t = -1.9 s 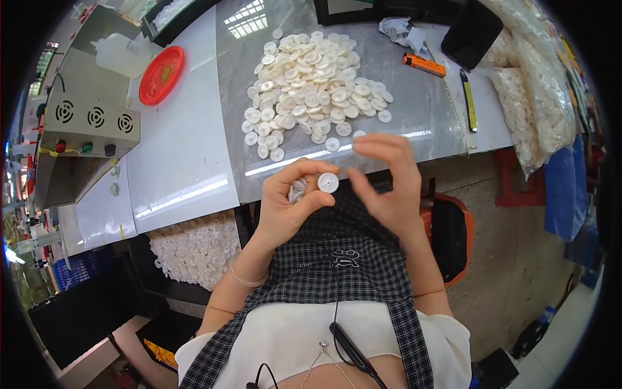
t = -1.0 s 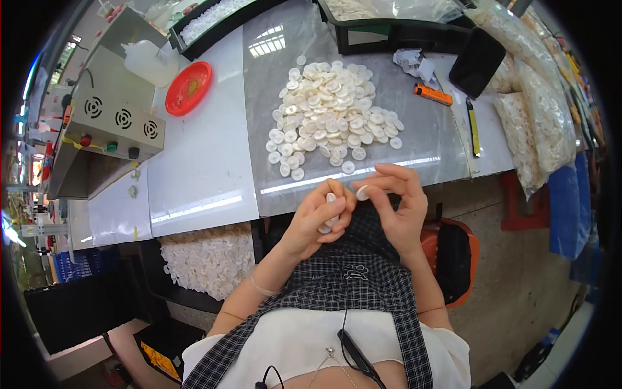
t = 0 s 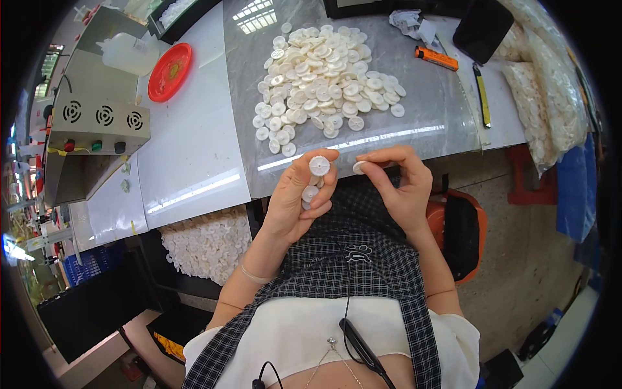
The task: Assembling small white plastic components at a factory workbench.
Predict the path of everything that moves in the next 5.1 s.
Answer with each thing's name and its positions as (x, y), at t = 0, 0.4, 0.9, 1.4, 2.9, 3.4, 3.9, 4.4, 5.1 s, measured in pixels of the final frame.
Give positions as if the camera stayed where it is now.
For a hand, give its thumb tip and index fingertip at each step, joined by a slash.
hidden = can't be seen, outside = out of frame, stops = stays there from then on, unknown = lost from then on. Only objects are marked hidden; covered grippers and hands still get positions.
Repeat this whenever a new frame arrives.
bunch of white plastic discs: (310, 194) (326, 204) (315, 195) (315, 194) (327, 200) (325, 185) (321, 191) (327, 183) (321, 185)
white plastic disc: (359, 167) (342, 177) (322, 164) hidden hidden hidden hidden hidden hidden
white plastic disc: (356, 123) (356, 123) (338, 143) (320, 164) hidden hidden hidden hidden hidden
white plastic disc: (398, 110) (398, 110) (398, 110) (398, 110) (398, 110) (398, 110) (372, 134) (352, 174) (345, 182)
white plastic disc: hidden hidden hidden hidden (370, 144) (347, 174) (346, 186) (335, 167) hidden
left hand: (289, 157)/(337, 153) (326, 169)/(357, 172) (294, 150)/(338, 171) (290, 149)/(335, 171) (328, 161)/(340, 181) (354, 184)/(358, 165) (355, 206)/(356, 171) (352, 189)/(346, 165) (355, 202)/(337, 171)
right hand: (365, 167)/(370, 160) (352, 170)/(355, 153) (358, 160)/(357, 151) (365, 162)/(365, 153) (379, 152)/(378, 143) (360, 187)/(364, 165) (379, 147)/(380, 139) (362, 183)/(370, 182) (363, 152)/(366, 139)

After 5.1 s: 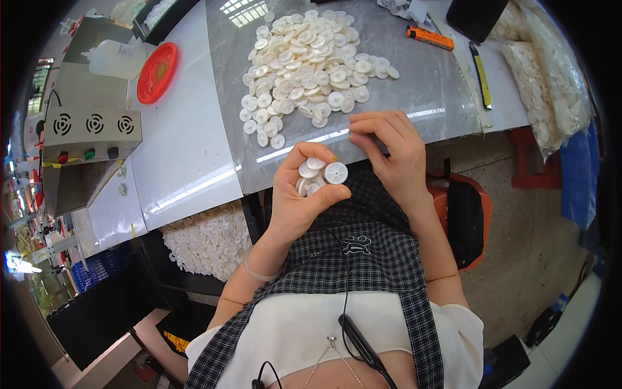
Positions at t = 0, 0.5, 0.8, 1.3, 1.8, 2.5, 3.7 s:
bunch of white plastic discs: (311, 177) (313, 171) (310, 170) (314, 167) (314, 174) (313, 169) (178, 242)
white plastic disc: hidden (356, 120) (350, 129) (335, 157) hidden hidden hidden
white plastic disc: hidden (366, 121) (365, 132) (352, 154) (341, 172) hidden hidden
white plastic disc: (361, 94) (361, 94) (361, 94) (361, 94) (361, 94) (363, 146) hidden
left hand: (348, 194)/(328, 161) (333, 178)/(333, 155) (330, 176)/(323, 155) (332, 162)/(346, 144) (337, 183)/(341, 170) (331, 172)/(337, 162) (193, 242)/(191, 234)
right hand: (357, 139)/(358, 126) (350, 133)/(357, 113) (344, 144)/(353, 118) (335, 175)/(332, 128) (359, 123)/(366, 98) (364, 160)/(377, 115) (374, 145)/(373, 107)

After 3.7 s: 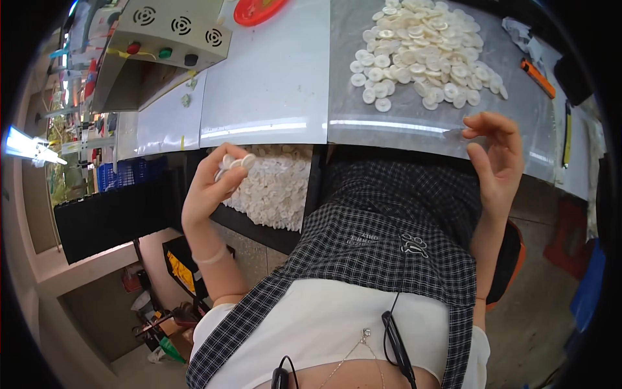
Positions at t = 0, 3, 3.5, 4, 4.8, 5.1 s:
left hand: (251, 170)/(251, 162) (388, 102)/(374, 90) (388, 107)/(373, 96) (388, 103)/(373, 91) (373, 99)/(364, 85) (371, 103)/(369, 91)

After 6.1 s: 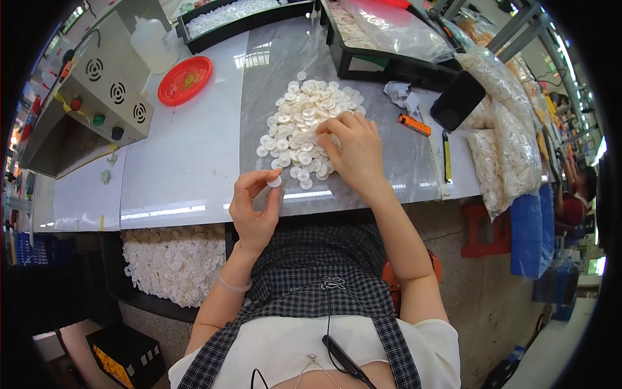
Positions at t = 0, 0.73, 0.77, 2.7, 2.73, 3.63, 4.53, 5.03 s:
white plastic disc: hidden hidden hidden (326, 212) (324, 210) (309, 211) (294, 221) (296, 228)
white plastic disc: hidden hidden hidden (356, 166) (356, 166) (353, 186) hidden hidden
left hand: (277, 186)/(265, 172) (278, 185)/(274, 177) (279, 186)/(276, 179) (325, 216)/(335, 212) (323, 214)/(336, 211) (312, 214)/(326, 199) (318, 221)/(317, 219) (320, 225)/(320, 221)
right hand: (323, 141)/(326, 134) (336, 133)/(334, 126) (342, 118)/(339, 110) (331, 225)/(335, 202) (336, 220)/(341, 196) (348, 189)/(356, 181) (332, 217)/(329, 208) (332, 219)/(334, 213)

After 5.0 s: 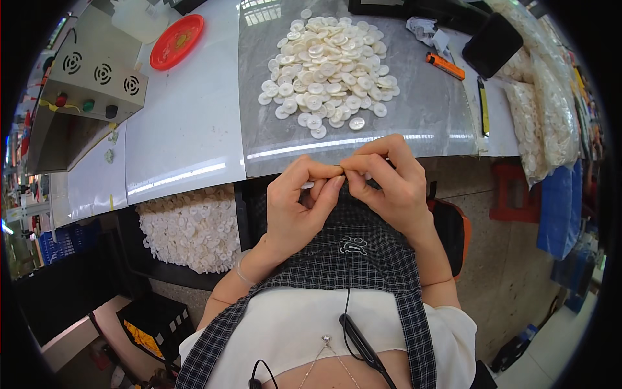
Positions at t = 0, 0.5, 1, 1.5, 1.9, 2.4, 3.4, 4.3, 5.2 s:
white plastic disc: hidden (363, 154) (331, 168) (324, 173) (311, 166) hidden hidden hidden hidden
white plastic disc: (357, 123) (357, 123) (357, 123) (357, 123) (357, 136) (326, 171) hidden hidden hidden
white plastic disc: (318, 131) (318, 131) (318, 131) (318, 131) (318, 131) (318, 131) (321, 141) (312, 168) hidden
white plastic disc: hidden hidden hidden hidden hidden hidden hidden (353, 127) (324, 176)
bunch of white plastic discs: hidden hidden (311, 181) (301, 181) (303, 172) (293, 176) (277, 181) (303, 194) (310, 204)
left hand: (337, 180)/(336, 176) (332, 170)/(337, 154) (339, 182)/(342, 170) (337, 187)/(336, 161) (333, 181)/(329, 150) (344, 186)/(323, 164) (265, 147)/(274, 160) (289, 150)/(325, 164) (311, 174)/(342, 173)
right hand: (351, 174)/(352, 167) (354, 158)/(358, 143) (336, 177)/(343, 165) (365, 138)/(365, 117) (359, 144)/(361, 127) (345, 151)/(345, 125) (325, 163)/(331, 143) (345, 133)/(353, 121) (326, 192)/(334, 150)

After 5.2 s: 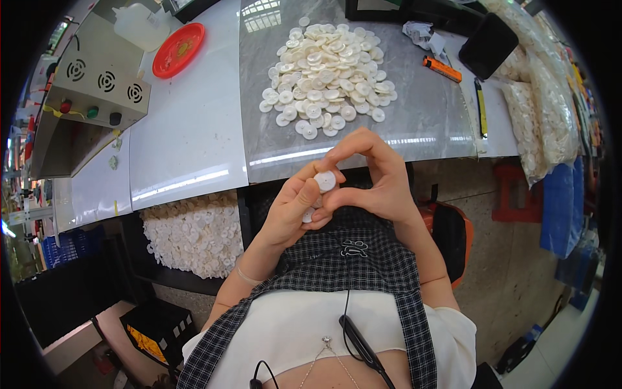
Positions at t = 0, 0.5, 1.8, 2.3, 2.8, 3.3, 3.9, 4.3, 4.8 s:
white plastic disc: (325, 181) (313, 174) hidden hidden hidden hidden hidden hidden hidden
white plastic disc: hidden hidden (340, 158) (343, 172) (333, 180) (327, 174) (325, 172) hidden hidden
white plastic disc: hidden hidden (334, 137) (334, 137) (334, 137) (334, 137) (337, 161) (339, 177) (326, 172)
bunch of white plastic discs: (311, 208) (304, 203) (302, 189) (310, 191) (316, 199) (313, 197) (313, 198) (326, 204) (320, 202)
left hand: (312, 179)/(342, 178) (291, 172)/(328, 173) (292, 184)/(325, 174) (318, 186)/(324, 174) (319, 173)/(328, 176) (313, 173)/(331, 166) (310, 174)/(330, 161) (322, 169)/(345, 178) (304, 159)/(341, 180)
right hand: (327, 197)/(333, 156) (329, 161)/(323, 142) (345, 172)/(343, 155) (345, 175)/(346, 163) (341, 175)/(337, 167) (349, 160)/(339, 152) (350, 173)/(344, 164) (350, 168)/(354, 152) (345, 165)/(344, 147)

